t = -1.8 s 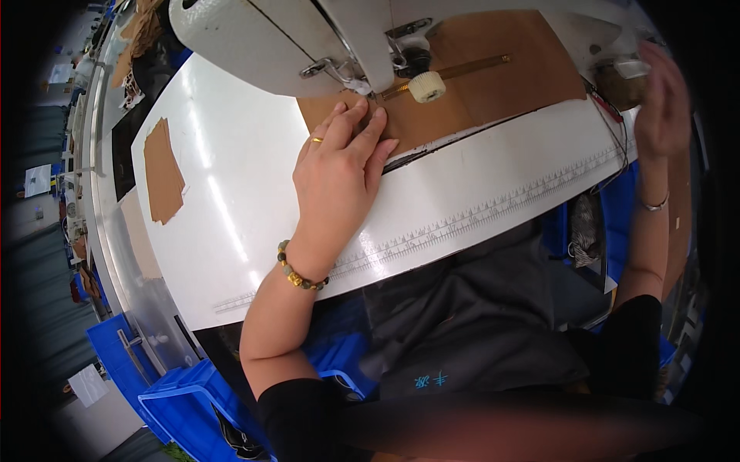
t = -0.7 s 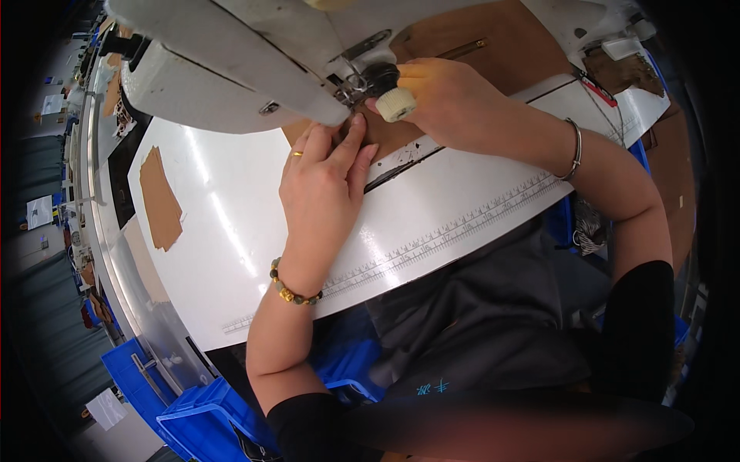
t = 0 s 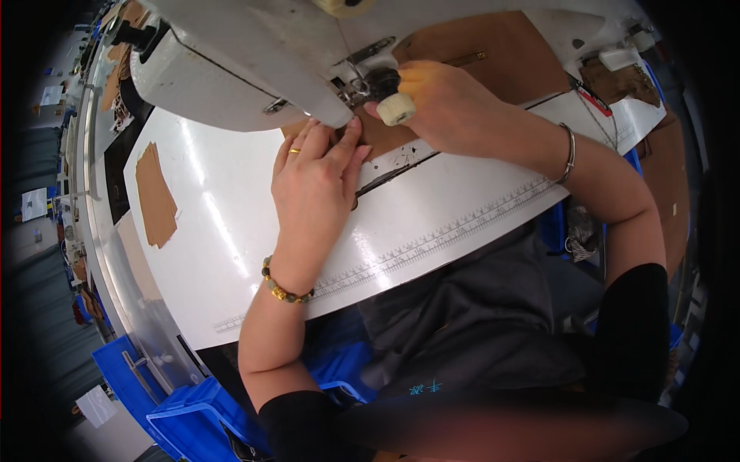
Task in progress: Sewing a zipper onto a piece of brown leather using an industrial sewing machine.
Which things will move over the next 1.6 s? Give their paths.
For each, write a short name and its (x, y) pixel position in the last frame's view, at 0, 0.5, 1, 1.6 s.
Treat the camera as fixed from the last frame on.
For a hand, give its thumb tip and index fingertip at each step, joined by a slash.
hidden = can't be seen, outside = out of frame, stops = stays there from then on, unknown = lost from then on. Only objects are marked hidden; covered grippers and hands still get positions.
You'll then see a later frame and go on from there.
brown leather panel with gold zipper: (445, 76) (429, 192) (431, 186) (429, 184)
left hand: (362, 148)/(356, 125) (365, 168)/(347, 129) (379, 182)/(356, 133) (383, 184)/(356, 129)
right hand: (399, 116)/(372, 105) (399, 180)/(377, 150) (391, 148)/(391, 116) (403, 186)/(378, 129)

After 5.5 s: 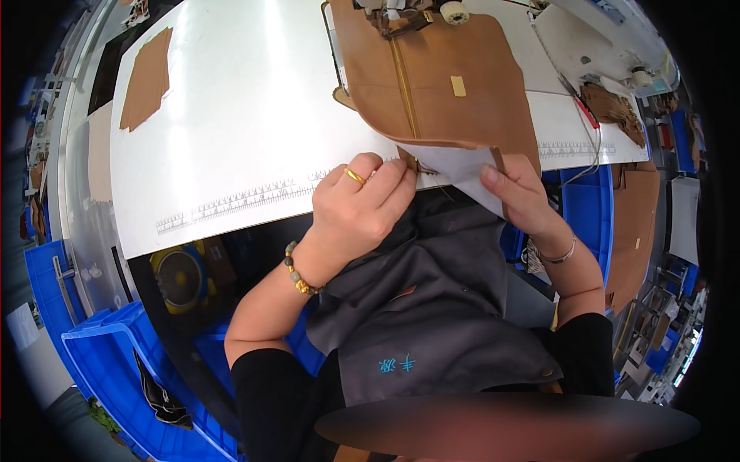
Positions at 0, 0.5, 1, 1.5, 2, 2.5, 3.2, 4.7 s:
brown leather panel with gold zipper: (434, 92) (441, 95) (443, 90) (448, 88) (447, 90) (429, 100) (429, 99) (428, 78)
left hand: (395, 187)/(406, 170) (411, 175)/(408, 167) (420, 178)/(411, 177) (419, 182)/(413, 178) (415, 186)/(414, 171) (391, 220)/(404, 188) (393, 172)/(389, 113) (398, 119)/(381, 52)
right hand: (484, 173)/(448, 159) (540, 89)/(528, 63) (511, 159)/(496, 129) (507, 87)/(493, 62) (513, 51)/(500, 28) (424, 195)/(408, 158) (425, 166)/(424, 124) (407, 108)/(398, 60)

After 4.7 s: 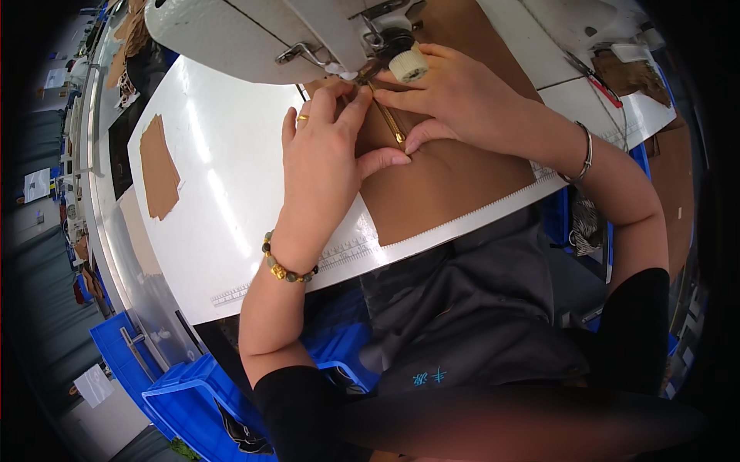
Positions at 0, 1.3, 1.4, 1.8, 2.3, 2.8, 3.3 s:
brown leather panel with gold zipper: (422, 106) (417, 90) (416, 88) (409, 84) (412, 84) (406, 82) (410, 76)
left hand: (403, 162)/(364, 93) (394, 149)/(367, 101) (391, 143)/(363, 96) (391, 140)/(370, 104) (397, 149)/(375, 108) (393, 134)/(367, 97) (391, 130)/(367, 95)
right hand: (410, 147)/(385, 95) (402, 124)/(380, 91) (403, 122)/(378, 88) (400, 114)/(385, 93) (410, 141)/(386, 98) (405, 126)/(380, 85) (400, 119)/(379, 81)

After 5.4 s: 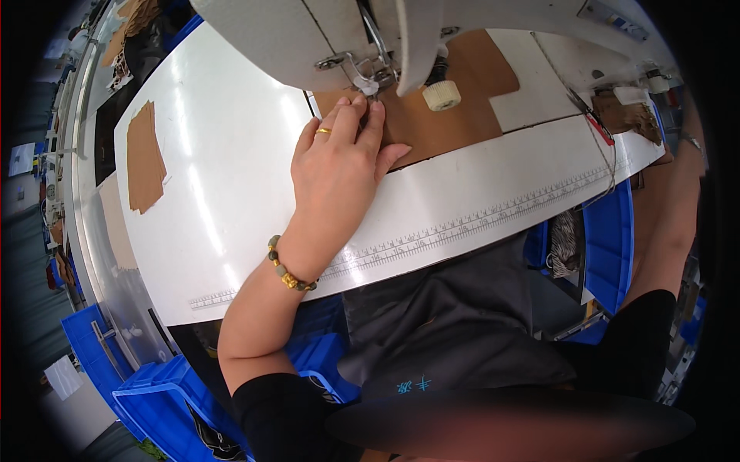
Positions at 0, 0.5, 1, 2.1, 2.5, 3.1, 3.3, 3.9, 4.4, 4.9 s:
brown leather panel with gold zipper: (425, 98) (430, 90) (436, 88) (463, 114) (456, 114) (452, 111) (452, 110) (453, 107) stops
left hand: (402, 149)/(376, 108) (407, 140)/(384, 100) (413, 134)/(389, 94) (472, 229)/(449, 208) (422, 163)/(392, 114) (421, 174)/(382, 115) (415, 168)/(376, 108) stops

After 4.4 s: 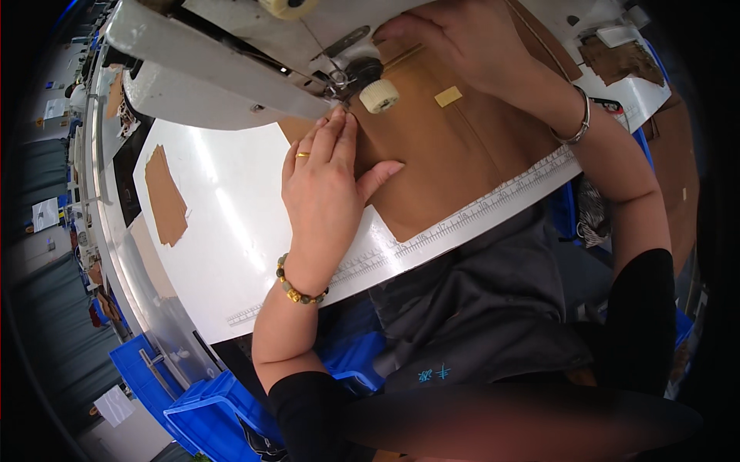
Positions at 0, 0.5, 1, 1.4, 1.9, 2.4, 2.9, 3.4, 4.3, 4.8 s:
brown leather panel with gold zipper: (437, 92) (436, 96) (430, 80) (430, 74) (425, 78) (423, 81) (471, 192) (478, 202) (469, 202) (458, 206)
red-handled thread snips: (609, 106) (609, 106) (609, 106) (609, 106) (609, 106) (591, 106) (608, 105) (672, 117) (388, 131) (579, 67)
left hand: (394, 165)/(347, 116) (399, 167)/(349, 119) (389, 158)/(346, 113) (383, 162)/(360, 118) (388, 170)/(372, 117) (406, 174)/(382, 121) (432, 279)/(425, 229) (441, 280)/(434, 243) (446, 269)/(441, 244) (409, 266)/(411, 253)
right hand: (385, 38)/(383, 13) (409, 83)/(435, 66) (412, 200)/(427, 175) (228, 224)/(207, 59) (278, 279)/(233, 247) (598, 100)/(591, 79) (618, 105)/(614, 91) (672, 114)/(665, 113) (414, 115)/(406, 104) (577, 68)/(570, 45)

